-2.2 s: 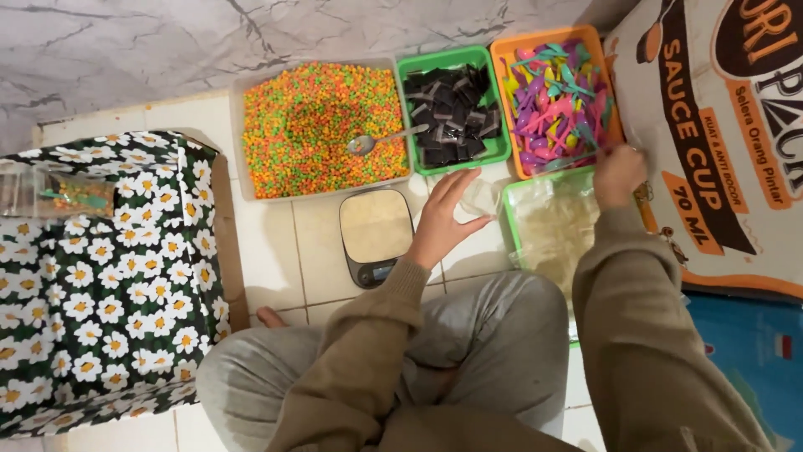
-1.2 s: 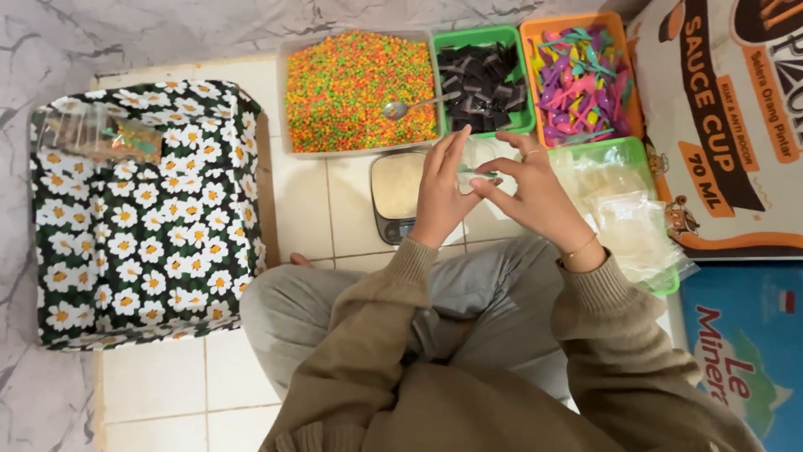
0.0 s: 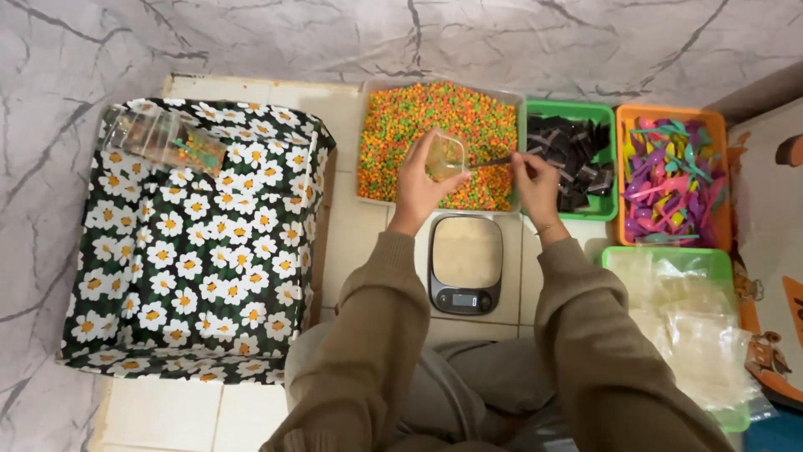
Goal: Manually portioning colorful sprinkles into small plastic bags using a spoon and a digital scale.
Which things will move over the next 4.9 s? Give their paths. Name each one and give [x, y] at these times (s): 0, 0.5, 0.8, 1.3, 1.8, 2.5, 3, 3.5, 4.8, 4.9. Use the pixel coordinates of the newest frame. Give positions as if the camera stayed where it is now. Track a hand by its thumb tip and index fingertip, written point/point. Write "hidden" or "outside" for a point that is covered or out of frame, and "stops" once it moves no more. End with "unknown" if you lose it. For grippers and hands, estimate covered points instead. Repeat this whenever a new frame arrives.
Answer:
metal spoon: [487, 163] [497, 168] [522, 135] [491, 130] [515, 144] [514, 155] [506, 119] [487, 123] [517, 122] [508, 119]
left hand: [472, 176]/[439, 128] [467, 172]/[432, 126] [469, 170]/[433, 124] [468, 162]/[431, 121] [466, 160]/[427, 118] stops
right hand: [514, 157]/[510, 158] [538, 163]/[531, 165] [581, 131]/[572, 130] [537, 120]/[530, 121] [550, 143]/[544, 142] [559, 159]/[550, 158] [574, 115]/[560, 115] [540, 137]/[534, 134] [586, 126]/[574, 129] [579, 119]/[566, 120]

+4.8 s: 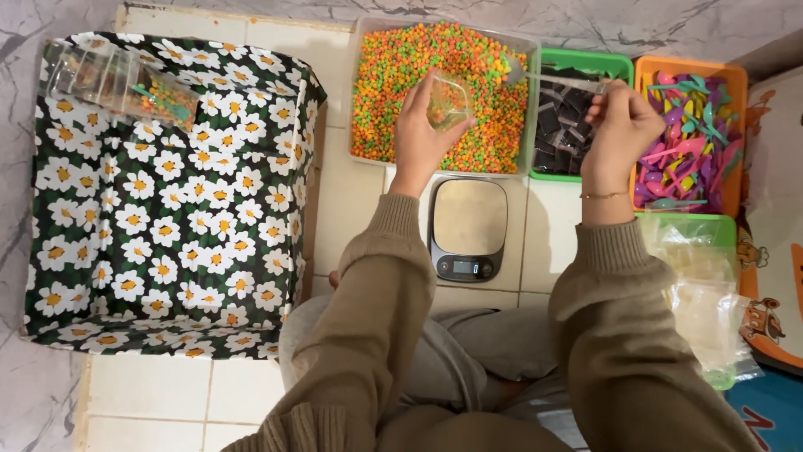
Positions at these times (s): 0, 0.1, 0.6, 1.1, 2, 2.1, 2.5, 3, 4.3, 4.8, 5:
metal spoon: [542, 77] [535, 73] [501, 92] [529, 126] [522, 128] [531, 117] [536, 76] [521, 75] [536, 87] [496, 86] [506, 79]
left hand: [473, 121]/[434, 68] [472, 121]/[432, 68] [471, 120]/[432, 67] [462, 104]/[440, 78] [473, 116]/[439, 64] [474, 117]/[437, 67] [469, 120]/[431, 70] stops
right hand: [619, 85]/[605, 88] [616, 78]/[599, 78] [551, 121]/[549, 108] [559, 126]/[557, 122] [568, 134]/[557, 131] [582, 126]/[572, 127] [617, 79]/[601, 79] [581, 104]/[577, 90] [600, 96]/[587, 94] [547, 97]/[543, 86] [561, 106]/[559, 95]

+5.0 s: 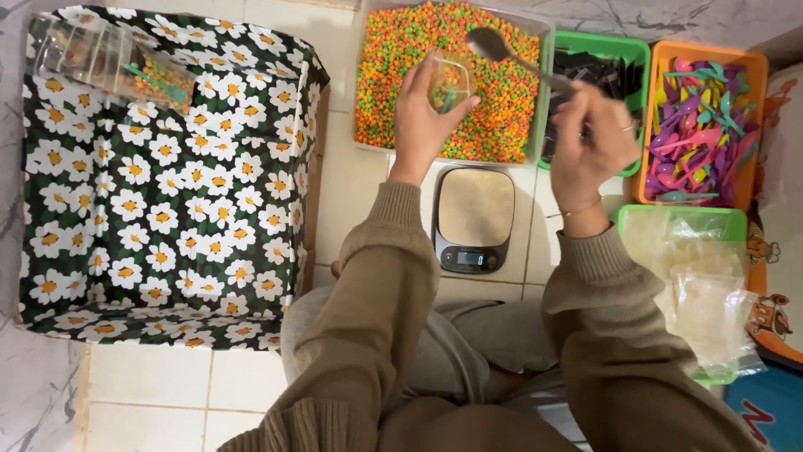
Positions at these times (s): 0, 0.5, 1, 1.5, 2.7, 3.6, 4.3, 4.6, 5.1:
small clear zip bag: [449, 84] [444, 74] [444, 79] [443, 83] [459, 82] [488, 82] [493, 80] [489, 83] [491, 128]
small teal plastic spoon: hidden hidden hidden hidden [460, 85] [487, 93] [494, 98] [492, 101] [489, 153]
metal spoon: [522, 63] [537, 102] [520, 116] [550, 51] [520, 119] stops
left hand: [476, 101]/[433, 49] [457, 80]/[436, 49] [472, 93]/[430, 44] [473, 96]/[428, 47] [489, 89]/[445, 41] [468, 78]/[470, 73] [484, 106]/[467, 40] [488, 112]/[483, 72] [476, 160]/[490, 122]
right hand: [579, 94]/[577, 82] [582, 109]/[574, 105] [563, 122]/[552, 118] [629, 64]/[613, 60] [480, 120]/[488, 96] [519, 92]/[523, 87] [525, 74]/[526, 63] [519, 90]/[532, 61] [521, 140]/[532, 115]

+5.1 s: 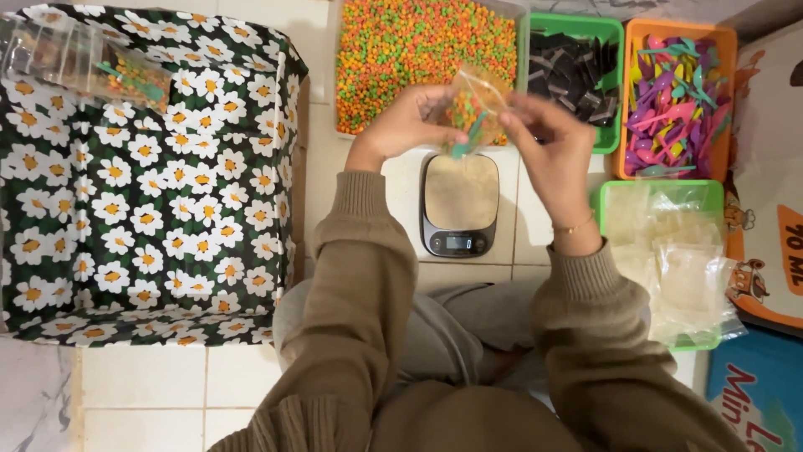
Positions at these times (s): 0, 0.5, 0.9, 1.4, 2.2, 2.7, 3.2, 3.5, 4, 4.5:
small clear zip bag: [473, 110] [473, 189] [468, 188] [468, 188] [468, 188] [461, 186] [528, 224] [544, 245] [530, 213] [528, 213]
small teal plastic spoon: [470, 134] [481, 201] [475, 205] [475, 205] [475, 205] [463, 198] [536, 242] [555, 260] [531, 228] hidden
left hand: [460, 144]/[472, 105] [417, 176]/[398, 141] [389, 251]/[375, 227] [379, 249]/[369, 229] [378, 247]/[376, 232] [386, 244]/[383, 230] [528, 245]/[508, 171] [557, 247]/[539, 184] [547, 226]/[521, 169] [544, 227]/[525, 178]
right hand: [503, 121]/[513, 94] [516, 187]/[516, 184] [511, 191]/[523, 189] [631, 268]/[633, 259] [525, 205]/[526, 195] [497, 186]/[500, 182] [555, 230]/[552, 223] [561, 246]/[560, 235] [575, 128]/[578, 121] [562, 118]/[569, 115]

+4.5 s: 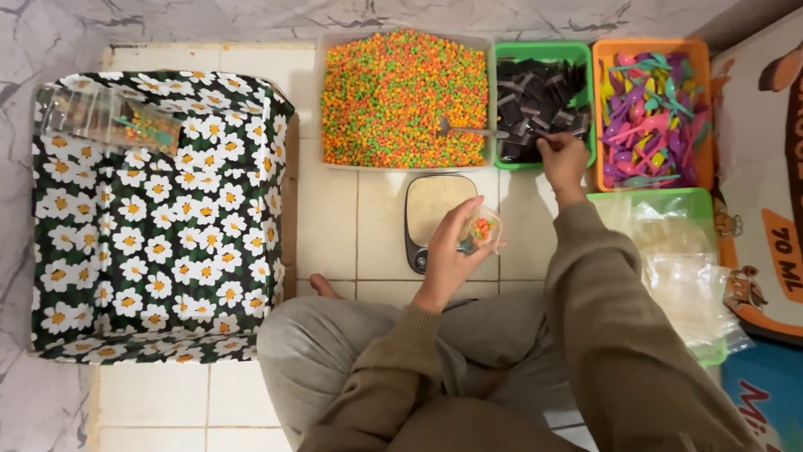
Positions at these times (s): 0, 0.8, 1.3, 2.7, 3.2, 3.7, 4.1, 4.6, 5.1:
small clear zip bag: [481, 231] [519, 308] [522, 340] [556, 387] [562, 393] [554, 390] [534, 353] [527, 337] [528, 339]
small black sachet: [550, 141] [517, 296] [524, 330] [552, 365] [556, 378] [548, 373] [529, 336] [527, 320] [528, 325]
left hand: [505, 244]/[479, 199] [532, 302]/[520, 268] [530, 327]/[535, 309] [551, 366]/[557, 344] [547, 365]/[563, 343] [549, 363]/[564, 342] [512, 314]/[531, 305] [537, 325]/[536, 303] [534, 321]/[535, 313]
right hand: [540, 142]/[546, 139] [533, 297]/[529, 294] [538, 328]/[561, 331] [563, 372]/[577, 362] [550, 383]/[567, 366] [536, 383]/[546, 369] [545, 357]/[548, 340] [555, 337]/[558, 333] [549, 331]/[554, 325]

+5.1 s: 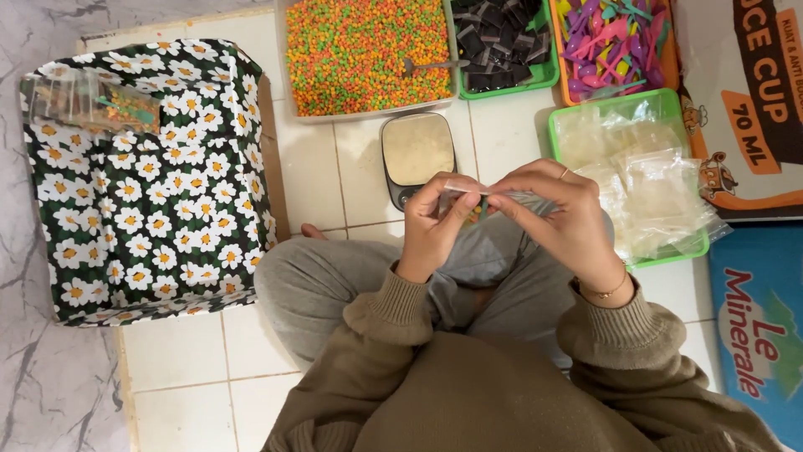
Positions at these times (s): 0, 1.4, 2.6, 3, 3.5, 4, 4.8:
small clear zip bag: [469, 203] [480, 215] [422, 208] [352, 210] [131, 142] [117, 118] [113, 111]
small teal plastic spoon: hidden hidden [436, 211] [386, 208] hidden hidden hidden
small black sachet: [474, 201] hidden [428, 200] [368, 200] [131, 143] [119, 122] hidden
left hand: [480, 197]/[482, 192] [488, 210]/[481, 197] [422, 186]/[421, 177] [392, 211]/[377, 183] [140, 139]/[123, 134] [125, 113]/[108, 115] [150, 123]/[128, 130]
right hand: [492, 200]/[493, 191] [488, 214]/[493, 198] [473, 194]/[473, 186] [398, 189]/[397, 177] [375, 233]/[362, 204] [366, 241]/[353, 222] [363, 236]/[352, 218]

